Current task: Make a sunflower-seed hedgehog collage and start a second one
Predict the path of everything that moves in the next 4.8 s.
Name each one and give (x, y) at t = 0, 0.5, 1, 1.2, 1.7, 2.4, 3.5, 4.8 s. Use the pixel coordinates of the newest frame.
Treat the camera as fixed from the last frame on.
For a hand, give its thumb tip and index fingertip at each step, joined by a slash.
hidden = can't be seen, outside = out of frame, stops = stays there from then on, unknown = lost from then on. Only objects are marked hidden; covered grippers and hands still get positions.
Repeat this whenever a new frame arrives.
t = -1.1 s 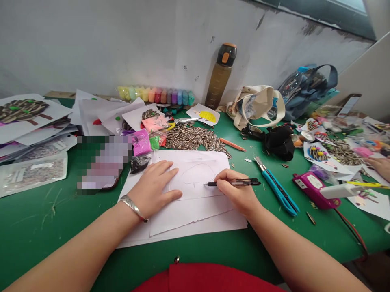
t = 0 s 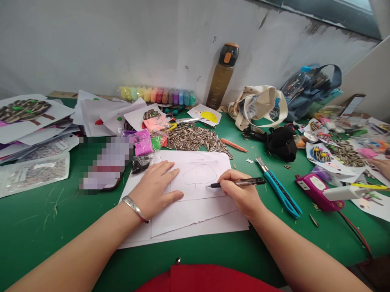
black pen: (236, 183) (236, 184) (237, 183) (237, 183) (232, 185) (224, 188) (250, 172) (237, 162)
right hand: (224, 184)/(221, 189) (224, 185)/(221, 189) (224, 184)/(221, 188) (225, 184)/(222, 189) (219, 183)/(215, 186) (212, 187)/(209, 190) (239, 165)/(235, 154) (235, 166)/(230, 161)

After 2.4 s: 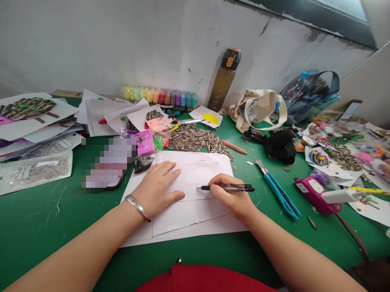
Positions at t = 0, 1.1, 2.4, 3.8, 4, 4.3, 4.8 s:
black pen: (227, 188) (251, 173) (238, 163) (238, 169) stops
small bag of purple clay: (132, 134) (132, 134) hidden hidden hidden hidden (125, 129)
left hand: (183, 192)/(180, 172) (183, 192)/(181, 173) (176, 192)/(179, 171) (171, 183)/(179, 174) stops
right hand: (213, 188)/(210, 191) (240, 166)/(236, 155) (235, 167)/(231, 163) (142, 162)/(142, 161) (129, 165)/(135, 158) (145, 150)/(147, 152) (133, 134)/(131, 138)

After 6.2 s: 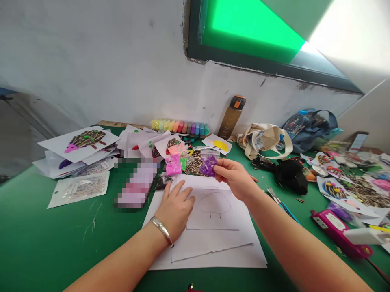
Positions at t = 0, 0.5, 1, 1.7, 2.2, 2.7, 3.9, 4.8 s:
small bag of purple clay: (209, 164) (216, 183) (206, 194) (206, 191) (207, 196) (206, 207) (209, 196) (210, 195)
left hand: (187, 204)/(195, 202) (201, 202)/(198, 190) (206, 202)/(201, 199) (209, 200)/(200, 204) (208, 204)/(202, 207) (210, 206)/(207, 210) (208, 201)/(203, 212) (206, 208)/(200, 220)
right hand: (214, 168)/(213, 168) (220, 189)/(216, 187) (205, 211)/(202, 207) (207, 203)/(211, 212) (205, 213)/(202, 213) (207, 218)/(205, 220) (213, 208)/(207, 207) (208, 214)/(203, 218)

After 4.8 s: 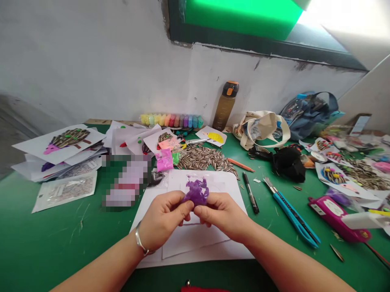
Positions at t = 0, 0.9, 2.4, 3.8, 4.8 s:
small bag of purple clay: (197, 191) (195, 199) (198, 213) (196, 220) (195, 221)
left hand: (193, 204)/(187, 217) (197, 207)/(192, 220) (197, 211)/(199, 218) (196, 212)/(195, 226) (196, 208)/(198, 224)
right hand: (193, 211)/(190, 214) (194, 213)/(187, 218) (197, 218)/(199, 224) (198, 219)/(199, 227) (195, 220)/(204, 231)

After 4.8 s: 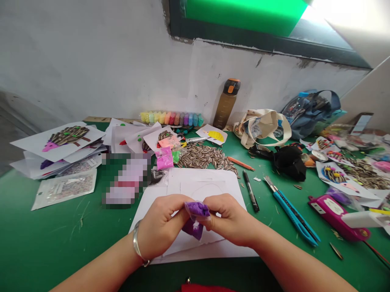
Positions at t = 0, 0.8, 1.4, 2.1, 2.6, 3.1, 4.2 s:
small bag of purple clay: (195, 220) (193, 223) (193, 225) (190, 232) (192, 228) stops
left hand: (196, 207)/(198, 222) (194, 205)/(188, 222) (195, 210)/(194, 220) (200, 212)/(194, 224) stops
right hand: (195, 218)/(204, 230) (202, 204)/(201, 201) (201, 206)/(198, 209) (198, 215)/(197, 214) (202, 223)/(197, 215) (200, 216)/(200, 211) (199, 222)/(197, 214)

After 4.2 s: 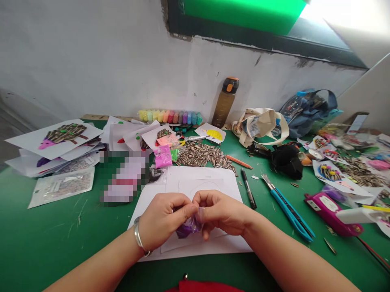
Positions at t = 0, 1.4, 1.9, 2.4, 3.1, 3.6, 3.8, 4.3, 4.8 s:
small bag of purple clay: (190, 222) (166, 163) (184, 164) stops
small lump of purple clay: (200, 214) (221, 193) hidden hidden hidden (202, 194) (204, 192) stops
left hand: (196, 205)/(192, 220) (163, 165)/(162, 162) (179, 163)/(186, 161) (190, 156)/(208, 148) (193, 161)/(218, 162) (202, 186)/(208, 185) (202, 187)/(207, 185) (213, 195)/(207, 191) (206, 185)/(201, 180)
right hand: (197, 218)/(195, 211) (211, 174)/(210, 180) (220, 167)/(213, 168) (171, 183)/(181, 143) (176, 182)/(183, 145) (200, 200)/(199, 188) (204, 196)/(198, 190) (203, 197)/(202, 192) (207, 194)/(202, 193)

